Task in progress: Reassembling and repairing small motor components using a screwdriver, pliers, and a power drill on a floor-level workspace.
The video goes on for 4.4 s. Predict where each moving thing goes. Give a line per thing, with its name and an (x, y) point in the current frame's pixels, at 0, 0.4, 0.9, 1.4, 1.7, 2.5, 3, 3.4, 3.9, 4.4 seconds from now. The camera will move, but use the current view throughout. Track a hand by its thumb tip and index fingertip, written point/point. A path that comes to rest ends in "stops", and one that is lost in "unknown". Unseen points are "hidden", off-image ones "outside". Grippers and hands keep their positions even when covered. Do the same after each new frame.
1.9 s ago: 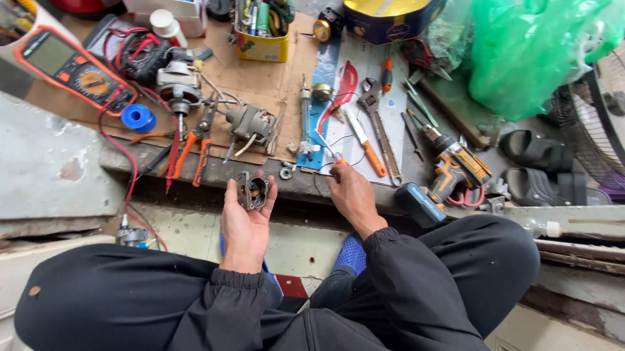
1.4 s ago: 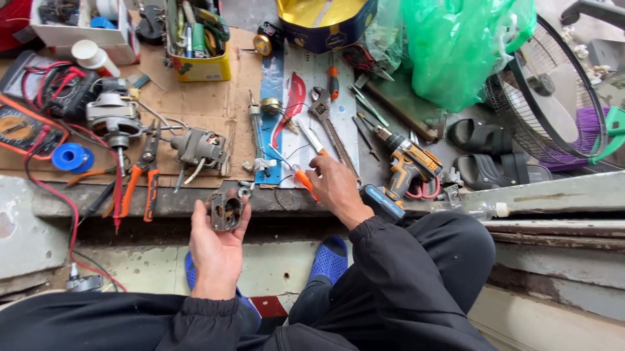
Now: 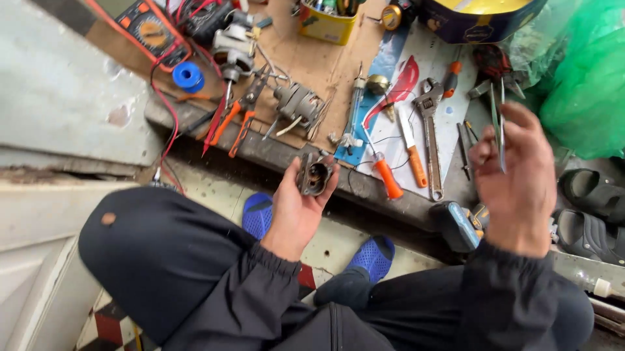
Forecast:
gray metal gearbox housing: (314, 175) (311, 179) (311, 182) (310, 183) (311, 183) (310, 183) (308, 184) (294, 182) (291, 180) (298, 177)
long metal tweezers: (501, 127) (430, 192) (384, 205) (369, 201) (369, 202) (417, 199) (430, 195) (388, 177) (363, 166) (391, 170)
left hand: (296, 161)/(315, 155) (288, 167)/(312, 164) (289, 168)/(305, 170) (291, 170)/(307, 171) (292, 170)/(306, 171) (292, 172)/(308, 170) (287, 165)/(300, 167) (270, 165)/(281, 166) (267, 169)/(276, 167) (276, 164)/(281, 160)
right hand: (511, 131)/(511, 100) (414, 190)/(400, 175) (362, 209)/(369, 192) (347, 206)/(354, 193) (347, 205)/(355, 193) (399, 195)/(408, 189) (415, 189)/(424, 183) (373, 172)/(380, 170) (347, 164)/(354, 158) (372, 161)/(362, 163)

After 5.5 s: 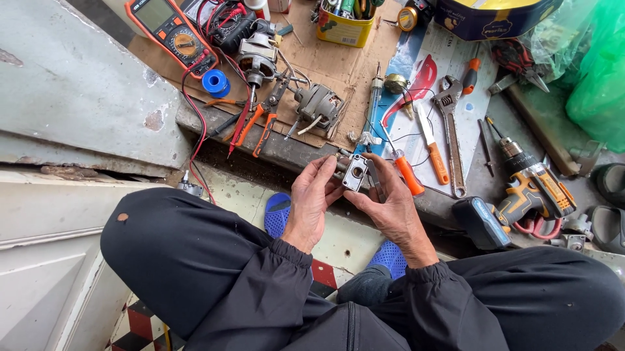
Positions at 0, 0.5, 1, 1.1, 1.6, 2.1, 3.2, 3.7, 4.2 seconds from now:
gray metal gearbox housing: (355, 174) (360, 173) (374, 168) (375, 168) (387, 165) (385, 167) (379, 166) (350, 167) (346, 164)
long metal tweezers: (376, 179) (380, 180) (394, 176) (394, 176) (405, 172) (403, 174) (398, 172) (485, 192) (439, 182)
small dark metal shaft: hidden (329, 162) (322, 160) (318, 158) (335, 152) (343, 156) (347, 153) hidden hidden
left hand: (331, 159)/(334, 157) (315, 151)/(320, 153) (311, 150)/(315, 157) (308, 150)/(313, 157) (334, 153)/(333, 156) (339, 154)/(335, 153) (352, 160)/(356, 167) (335, 158)/(354, 162) (330, 160)/(354, 160)
right hand: (347, 198)/(366, 155) (350, 197)/(370, 155) (361, 189)/(386, 149) (363, 188)/(388, 149) (371, 183)/(400, 149) (370, 182)/(398, 150) (363, 184)/(394, 149) (500, 165)/(471, 161) (434, 177)/(425, 167)

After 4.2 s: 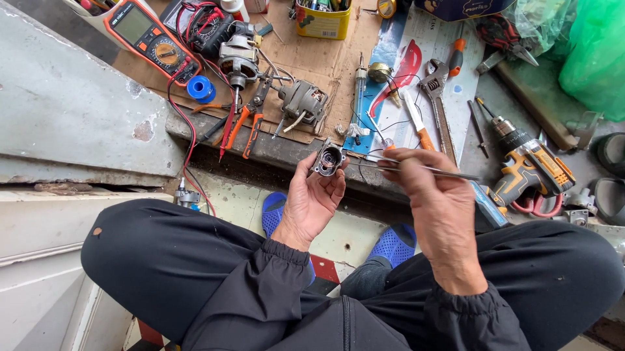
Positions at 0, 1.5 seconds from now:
long metal tweezers: (415, 169) (368, 189)
right hand: (409, 165)/(400, 155) (342, 182)/(349, 175)

